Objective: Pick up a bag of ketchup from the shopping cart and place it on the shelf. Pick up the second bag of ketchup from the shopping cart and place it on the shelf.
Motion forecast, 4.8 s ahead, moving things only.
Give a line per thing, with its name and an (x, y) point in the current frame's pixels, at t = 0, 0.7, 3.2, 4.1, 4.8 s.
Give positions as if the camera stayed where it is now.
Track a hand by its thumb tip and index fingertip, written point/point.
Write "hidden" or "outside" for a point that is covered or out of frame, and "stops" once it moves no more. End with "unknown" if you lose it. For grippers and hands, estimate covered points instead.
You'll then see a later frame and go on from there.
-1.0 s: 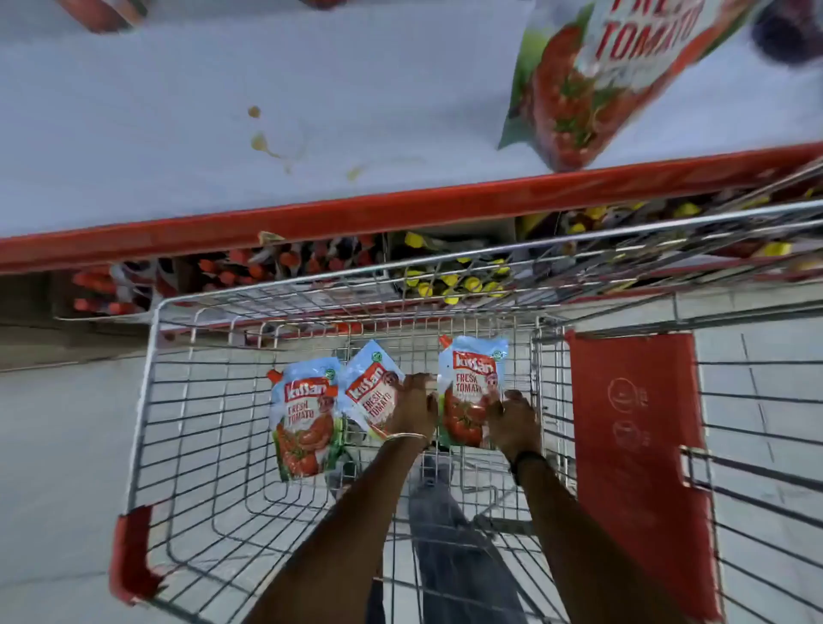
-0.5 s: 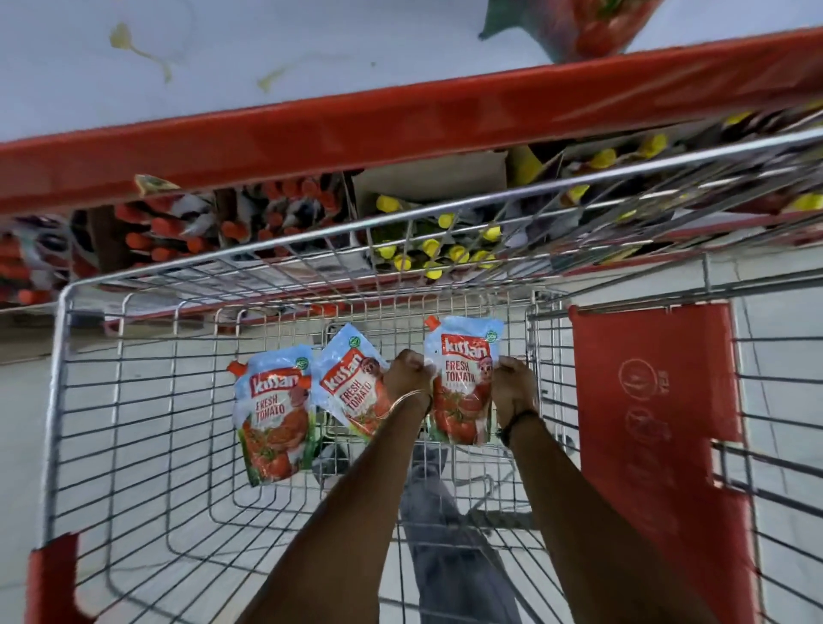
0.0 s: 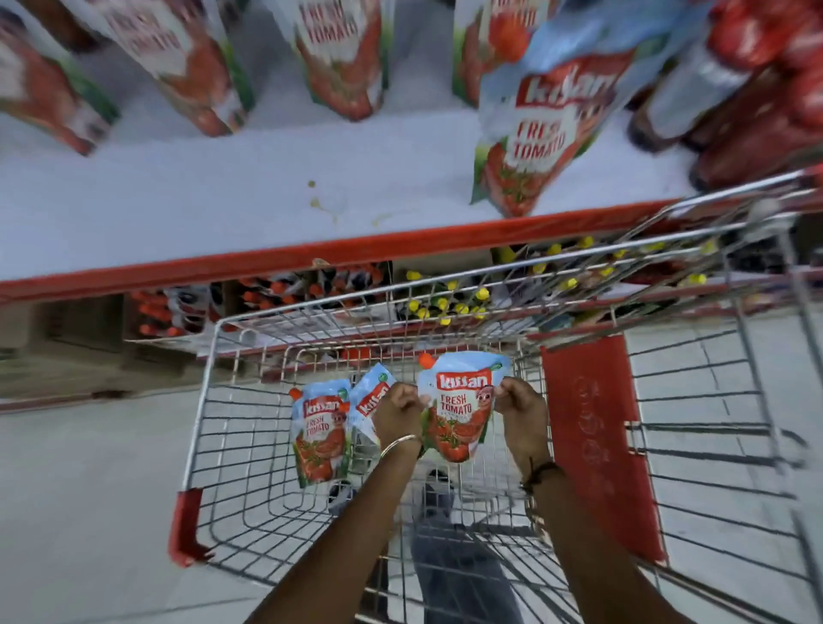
Kissan tomato ketchup pouch: (458, 404) (401, 191) (424, 171) stops
Kissan tomato ketchup pouch: (369, 399) (369, 399) (403, 421) (284, 315) (244, 192)
left hand: (427, 401)/(424, 403) (290, 167)/(258, 177) (378, 428)/(378, 428) (161, 343)/(128, 337) (91, 179)/(32, 169)
right hand: (494, 376)/(487, 389) (477, 135)/(460, 140) (415, 400)/(414, 402) (285, 302)/(275, 294) (228, 156)/(227, 151)

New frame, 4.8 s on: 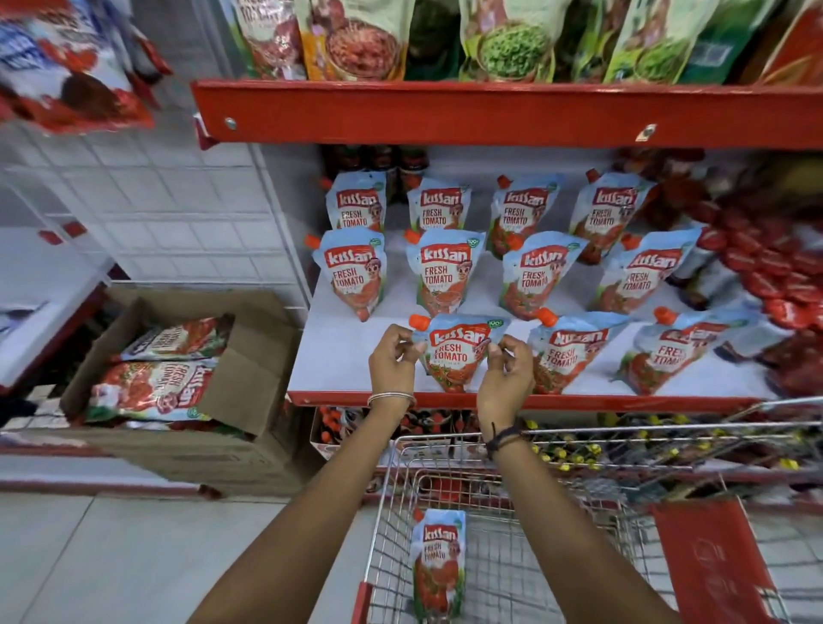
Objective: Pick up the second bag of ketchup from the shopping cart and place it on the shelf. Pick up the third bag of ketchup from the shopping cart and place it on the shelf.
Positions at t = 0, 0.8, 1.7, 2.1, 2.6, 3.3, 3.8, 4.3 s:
Kissan tomato ketchup pouch: (438, 562) (438, 562) (440, 556) (456, 563) (467, 562) (423, 484) (335, 361) (348, 353)
left hand: (422, 346)/(418, 343) (418, 356)/(413, 344) (443, 557)/(423, 564) (443, 558)/(432, 566) (445, 546)/(442, 551) (384, 482)/(384, 488) (290, 356)/(286, 360) (309, 346)/(309, 337)
right hand: (495, 342)/(494, 339) (493, 370)/(496, 356) (468, 574)/(469, 578) (485, 569)/(477, 566) (491, 556)/(487, 551) (462, 478)/(459, 481) (374, 354)/(371, 356) (382, 349)/(380, 344)

